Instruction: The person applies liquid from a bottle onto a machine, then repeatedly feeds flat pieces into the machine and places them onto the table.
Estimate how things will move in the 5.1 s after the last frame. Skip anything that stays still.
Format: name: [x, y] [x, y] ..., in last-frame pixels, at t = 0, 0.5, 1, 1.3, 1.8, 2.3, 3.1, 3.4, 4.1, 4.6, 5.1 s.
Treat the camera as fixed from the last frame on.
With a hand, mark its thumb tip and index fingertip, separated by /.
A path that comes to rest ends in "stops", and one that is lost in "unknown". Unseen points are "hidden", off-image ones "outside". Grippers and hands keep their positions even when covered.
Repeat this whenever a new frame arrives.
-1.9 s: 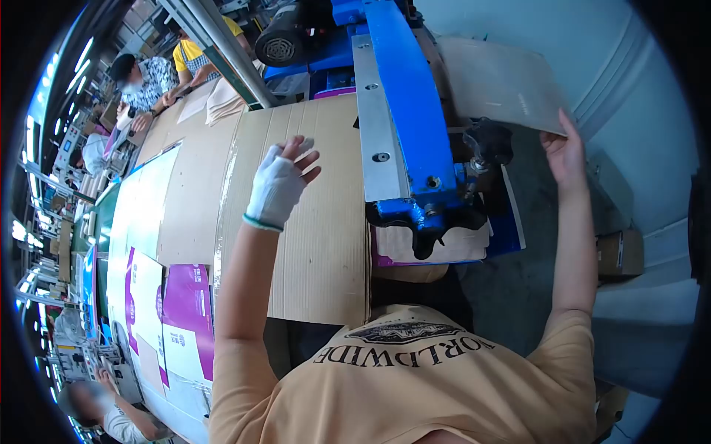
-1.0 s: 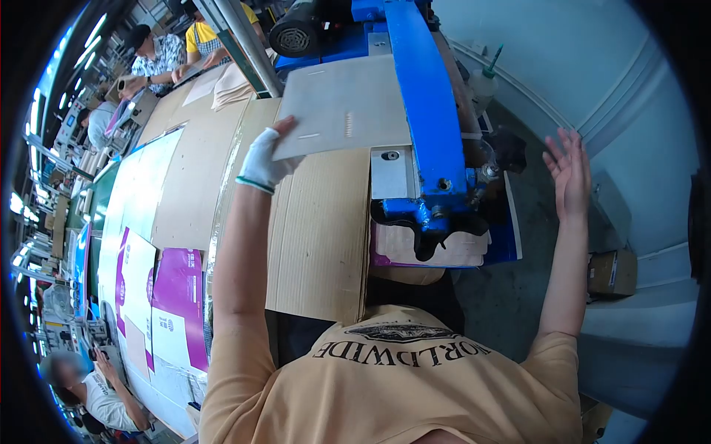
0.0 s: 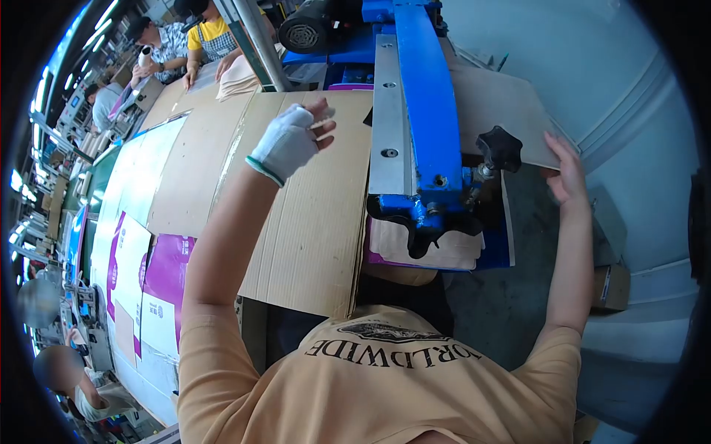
beige flat sheet: [494, 113] [400, 106] [276, 90] [220, 213] [221, 247] [215, 268] [145, 133] stops
beige flat sheet: hidden hidden hidden hidden [154, 102] [154, 102] [154, 102] [154, 102] [154, 102] [154, 102] [256, 153]
left hand: [319, 100]/[324, 105] [334, 101]/[341, 114] [206, 112]/[212, 105] [188, 238]/[189, 236] [174, 283]/[173, 282] [156, 288]/[152, 287] [153, 200]/[139, 180] [152, 228]/[155, 197] [293, 269]/[291, 247] [315, 209]/[292, 179] [289, 172]/[280, 141]
right hand: [553, 132]/[544, 131] [566, 173]/[573, 168] [559, 182]/[574, 171] [552, 199]/[574, 188] [538, 217]/[567, 208] [528, 223]/[554, 202] [531, 250]/[554, 230] [523, 232]/[551, 217] [530, 255]/[556, 243] unknown

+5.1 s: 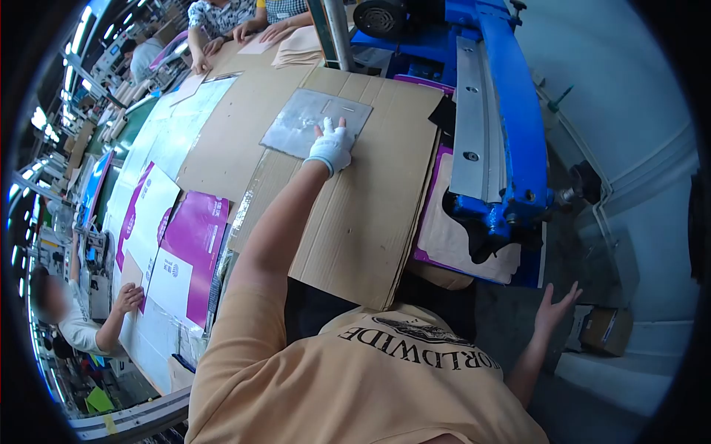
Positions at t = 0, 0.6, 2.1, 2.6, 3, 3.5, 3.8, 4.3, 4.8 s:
beige flat sheet: [315, 125] [306, 122] [494, 145] [618, 107] [586, 145] [514, 120] [466, 110] [620, 114] [576, 146]
left hand: [346, 152]/[343, 119] [314, 163]/[318, 130] [318, 146]/[348, 141] [428, 57]/outside [406, 114]/[406, 120] [429, 96]/[436, 109] [372, 96]/[385, 97] [463, 14]/[468, 24] [415, 87]/[412, 94]

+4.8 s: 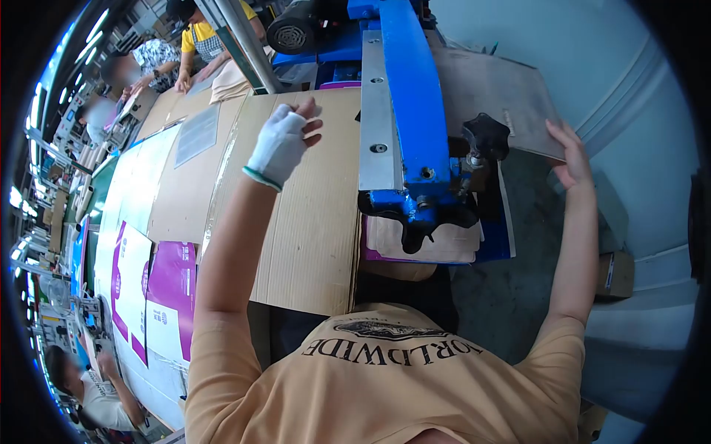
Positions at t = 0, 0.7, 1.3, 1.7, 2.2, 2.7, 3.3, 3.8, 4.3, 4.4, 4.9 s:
beige flat sheet: [492, 102] [299, 131] [123, 286] stops
beige flat sheet: hidden hidden [285, 183] [285, 183] [273, 180] [206, 172] [472, 52] [492, 102] [398, 101] [381, 103] [302, 50]
left hand: [308, 100]/[312, 106] [286, 125]/[292, 124] [89, 257]/[78, 252] [241, 230]/[244, 203] [255, 203]/[258, 189] [118, 124]/[114, 108] [272, 2]/outside [326, 108]/[333, 119] [327, 98]/[344, 111] [325, 106]/[336, 113] [215, 86]/[232, 78]
right hand: [555, 119]/[544, 113] [582, 205]/[576, 194] [570, 204]/[567, 197] [559, 212]/[562, 206] [561, 213]/[566, 206] outside [558, 58]/[531, 46] [558, 128]/[553, 118] [569, 130]/[580, 131] [575, 134]/[585, 135] [550, 57]/[525, 53]

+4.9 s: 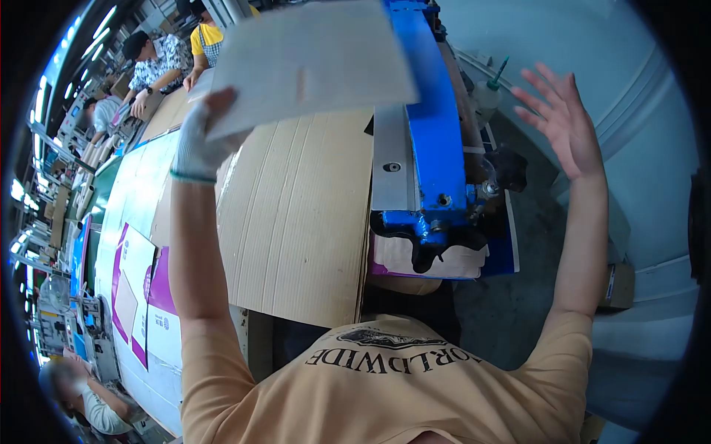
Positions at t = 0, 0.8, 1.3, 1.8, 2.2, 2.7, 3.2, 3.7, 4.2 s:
beige flat sheet: [311, 61] [488, 123] [372, 109] [218, 120] [204, 240] [188, 259] [132, 172] stops
beige flat sheet: hidden hidden hidden hidden [142, 205] [142, 205] [142, 205] [142, 205] [215, 206]
left hand: [221, 97]/[239, 88] [341, 108]/[346, 125] [312, 113]/[323, 114] [171, 169]/[164, 166] [193, 284]/[191, 287] [179, 303]/[175, 307] [138, 221]/[119, 200] [214, 227]/[212, 197] [287, 221]/[294, 200]
right hand: [565, 80]/[539, 73] [537, 123]/[524, 126] [578, 180]/[574, 175] [562, 179]/[592, 166] [553, 204]/[582, 195] [544, 202]/[575, 192] [547, 219]/[571, 206] [546, 233]/[567, 216] [541, 235]/[571, 220]

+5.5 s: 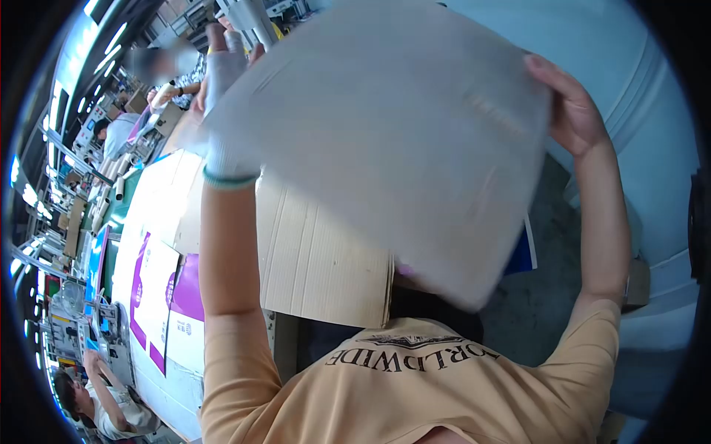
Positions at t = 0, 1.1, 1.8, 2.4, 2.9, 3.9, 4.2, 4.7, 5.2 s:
beige flat sheet: [394, 139] [421, 121] [410, 48] [514, 125] [425, 119] [164, 328] [148, 346] stops
left hand: [245, 53]/[229, 35] [362, 131]/[370, 139] [325, 69]/[329, 58] [359, 130]/[358, 139] [371, 117]/[379, 125] [135, 283]/[117, 286] [227, 245]/[226, 235] [318, 246]/[310, 219] [229, 221]/[226, 195]
right hand: [541, 60]/[517, 61] [577, 156]/[581, 151] [544, 57]/[517, 60] [572, 147]/[565, 145] [588, 152]/[590, 148] [569, 221]/[584, 213] [565, 236]/[583, 229] [551, 242]/[567, 234] [557, 247]/[573, 238]

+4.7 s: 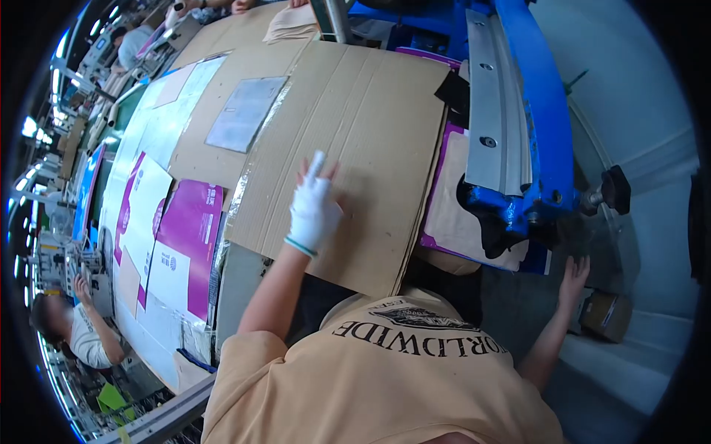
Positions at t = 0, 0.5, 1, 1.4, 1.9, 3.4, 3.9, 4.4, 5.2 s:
beige flat sheet: [247, 113] [244, 112] [236, 104] [248, 81] [412, 214] [473, 73] [594, 56] [589, 124] [460, 75]
left hand: [336, 195]/[335, 163] [233, 147]/[235, 117] [232, 135]/[240, 114] [157, 125]/[161, 117] unknown
right hand: [572, 258]/[587, 255] [576, 264]/[591, 261] [582, 264]/[598, 260] [666, 199]/[682, 181] [600, 8]/[533, 3] [642, 189]/[639, 183] [661, 126]/[639, 108] [630, 170]/[629, 162] [636, 209]/[637, 211]

